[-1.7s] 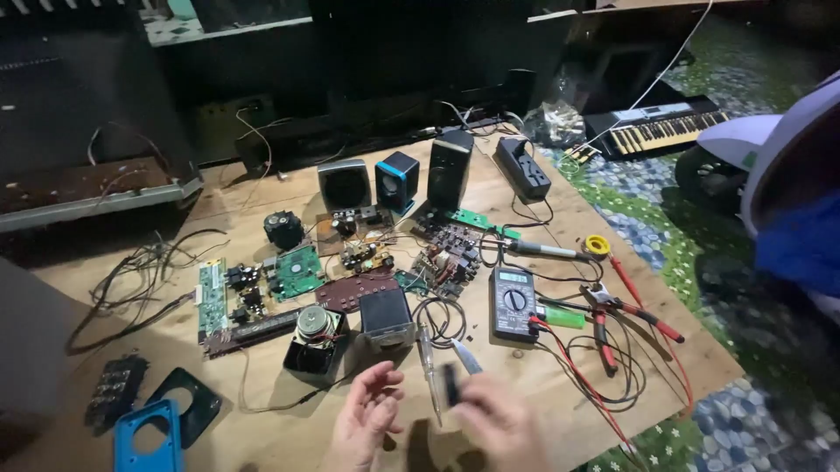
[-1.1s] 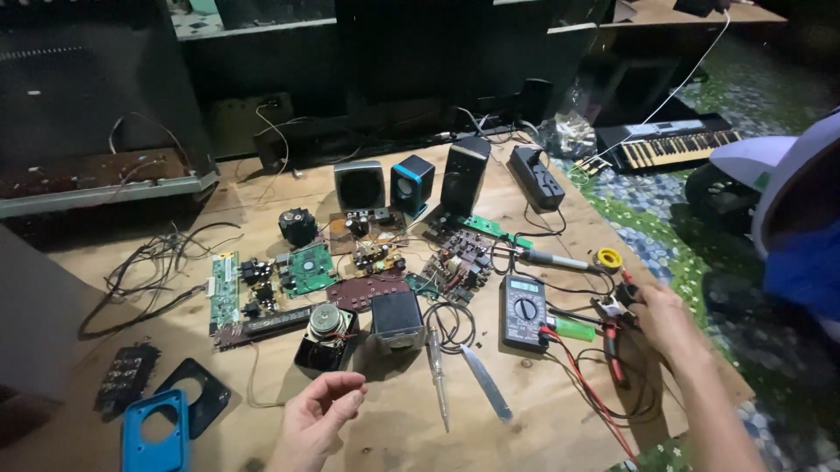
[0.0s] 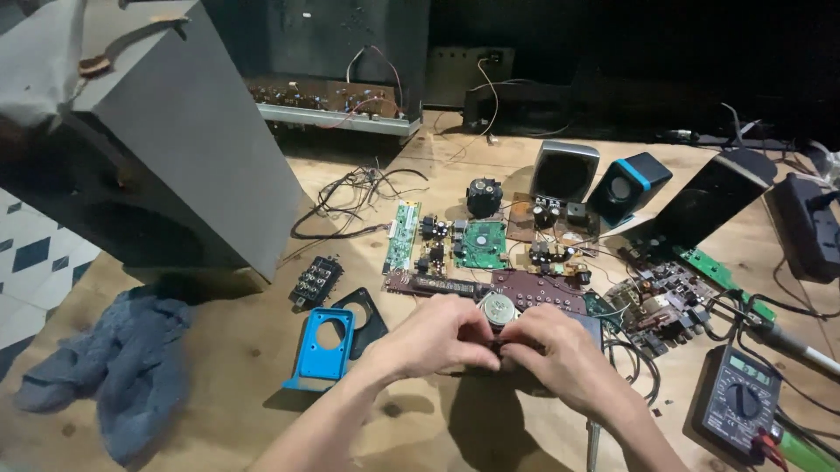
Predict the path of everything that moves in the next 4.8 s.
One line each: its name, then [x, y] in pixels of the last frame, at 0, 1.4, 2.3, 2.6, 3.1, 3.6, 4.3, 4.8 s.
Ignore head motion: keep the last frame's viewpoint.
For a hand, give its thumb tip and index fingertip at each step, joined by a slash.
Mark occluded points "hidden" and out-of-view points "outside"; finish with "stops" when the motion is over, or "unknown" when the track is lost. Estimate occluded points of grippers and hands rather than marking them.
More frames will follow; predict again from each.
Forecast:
left hand: [500, 368]/[490, 346] [497, 345]/[489, 348] [489, 346]/[484, 349] [484, 343]/[482, 345] [482, 346]/[479, 347] [492, 335]/[482, 341] [488, 340]/[479, 343] [481, 334]/[472, 339]
right hand: [502, 349]/[504, 347] [504, 341]/[503, 340] [506, 334]/[509, 344] [512, 334]/[519, 301] [501, 335]/[499, 328] [500, 331]/[508, 334] [500, 330]/[503, 327] [500, 332]/[501, 318]

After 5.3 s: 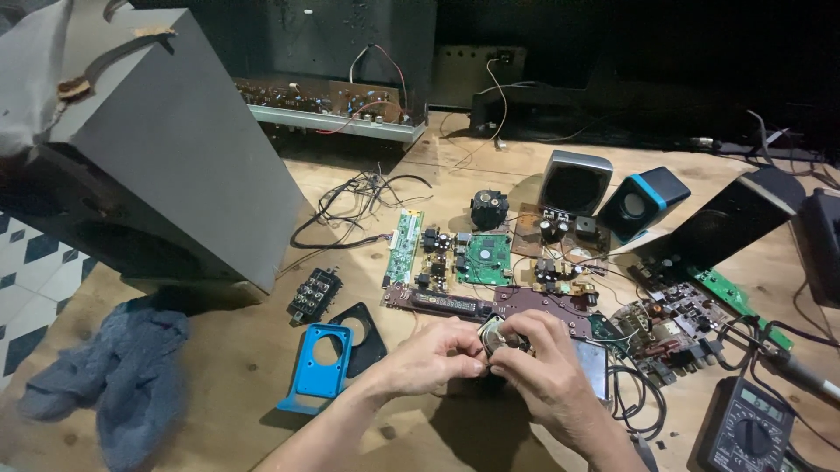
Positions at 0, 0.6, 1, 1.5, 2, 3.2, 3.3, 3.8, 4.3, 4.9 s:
left hand: [482, 369]/[472, 372] [485, 363]/[475, 365] [483, 362]/[476, 370] [483, 363]/[471, 368] [483, 362]/[475, 367] [492, 363]/[488, 369] [490, 362]/[484, 368] [488, 354]/[484, 367] [492, 359]/[487, 363] [487, 363]/[484, 371]
right hand: [494, 366]/[500, 360] [494, 362]/[497, 357] [493, 360]/[501, 359] [493, 359]/[501, 357] [515, 355]/[512, 341] [500, 367]/[504, 367] [497, 368]/[504, 368] [500, 362]/[503, 364] [497, 366]/[500, 364] [494, 370]/[498, 364]

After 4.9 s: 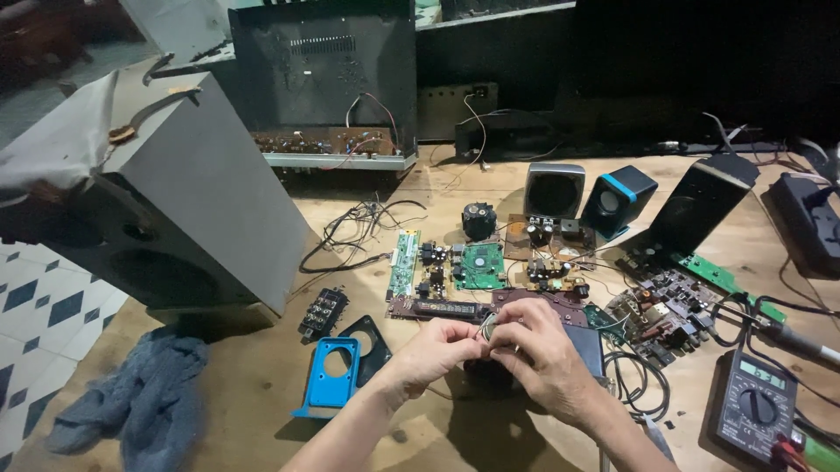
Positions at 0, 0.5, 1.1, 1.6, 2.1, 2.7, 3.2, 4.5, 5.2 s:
left hand: [486, 350]/[484, 357] [483, 363]/[477, 361] [489, 352]/[482, 360] [493, 352]/[488, 358] [482, 344]/[485, 349] [486, 345]/[480, 353] [493, 348]/[482, 347] [489, 347]/[481, 353] [463, 331]/[467, 336]

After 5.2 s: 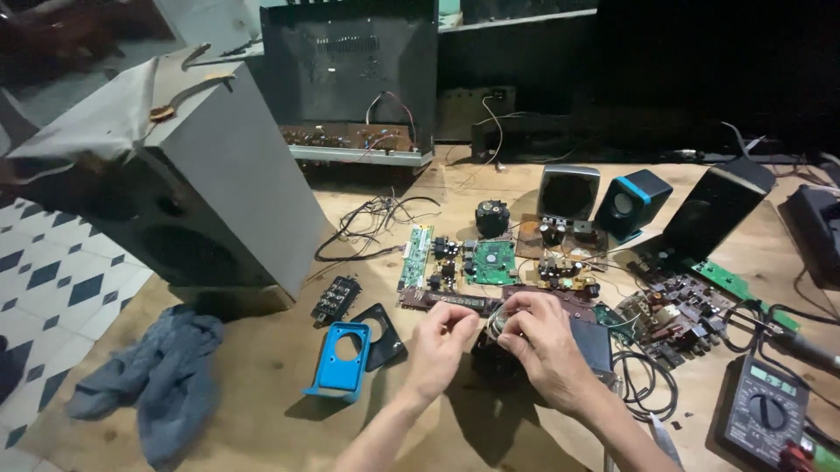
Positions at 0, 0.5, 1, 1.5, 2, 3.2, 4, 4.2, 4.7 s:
left hand: [473, 317]/[477, 322] [481, 337]/[485, 338] [481, 337]/[485, 338] [499, 364]/[492, 358] [490, 353]/[486, 354] [485, 350]/[487, 350] [478, 335]/[481, 328] [487, 345]/[482, 350] [490, 350]/[485, 355]
right hand: [500, 336]/[510, 340] [490, 348]/[499, 347] [505, 330]/[505, 321] [506, 331]/[505, 326] [522, 320]/[518, 313] [516, 323]/[515, 311] [505, 338]/[508, 335] [501, 341]/[504, 337] [531, 333]/[530, 323]

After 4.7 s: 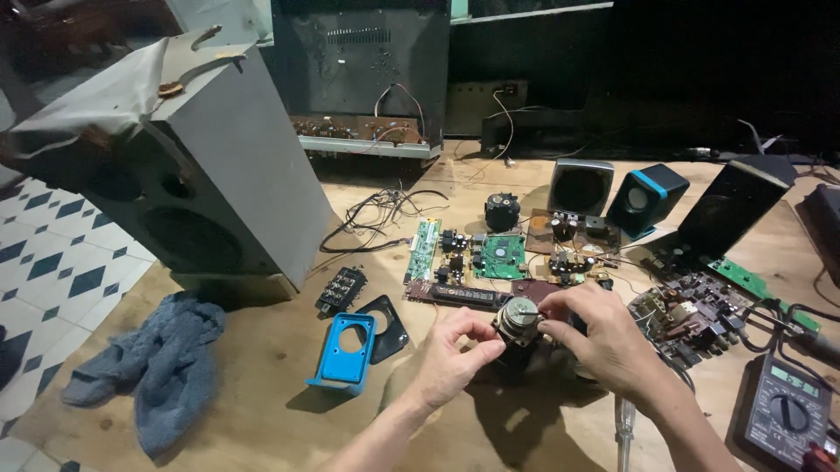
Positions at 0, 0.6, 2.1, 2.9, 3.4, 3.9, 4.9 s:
small round metal speaker driver: [518, 319] [516, 320] [519, 319] [519, 319] [515, 315] [501, 293] [501, 292]
left hand: [501, 342]/[495, 347] [509, 353]/[499, 359] [485, 348]/[481, 361] [508, 327]/[522, 273] [513, 336]/[527, 304] [503, 313]/[519, 285] [510, 311]/[519, 290]
right hand: [542, 326]/[542, 316] [531, 335]/[532, 337] [636, 375]/[631, 362] [624, 354]/[616, 352] [561, 318]/[552, 312] [544, 327]/[538, 330] [530, 333]/[539, 319]

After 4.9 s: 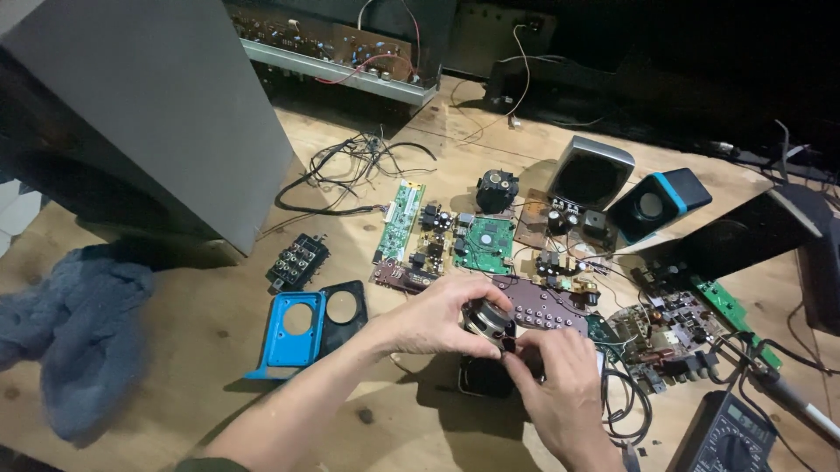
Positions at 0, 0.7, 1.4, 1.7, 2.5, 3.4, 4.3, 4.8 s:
small round metal speaker driver: [488, 320] [484, 312] [480, 311] [483, 317] [489, 332] [496, 333] [488, 335] [490, 337]
left hand: [496, 351]/[507, 316] [502, 338]/[504, 303] [491, 295]/[488, 294] [494, 295]/[476, 320] [496, 306]/[485, 332] [496, 353]/[499, 332] [496, 333]/[497, 310] [494, 336]/[497, 311]
right hand: [509, 356]/[522, 345] [499, 362]/[502, 339] [496, 366]/[499, 357] [499, 364]/[510, 358] [494, 367]/[499, 334] [526, 341]/[518, 327] [518, 343]/[518, 341] [524, 342]/[524, 336]

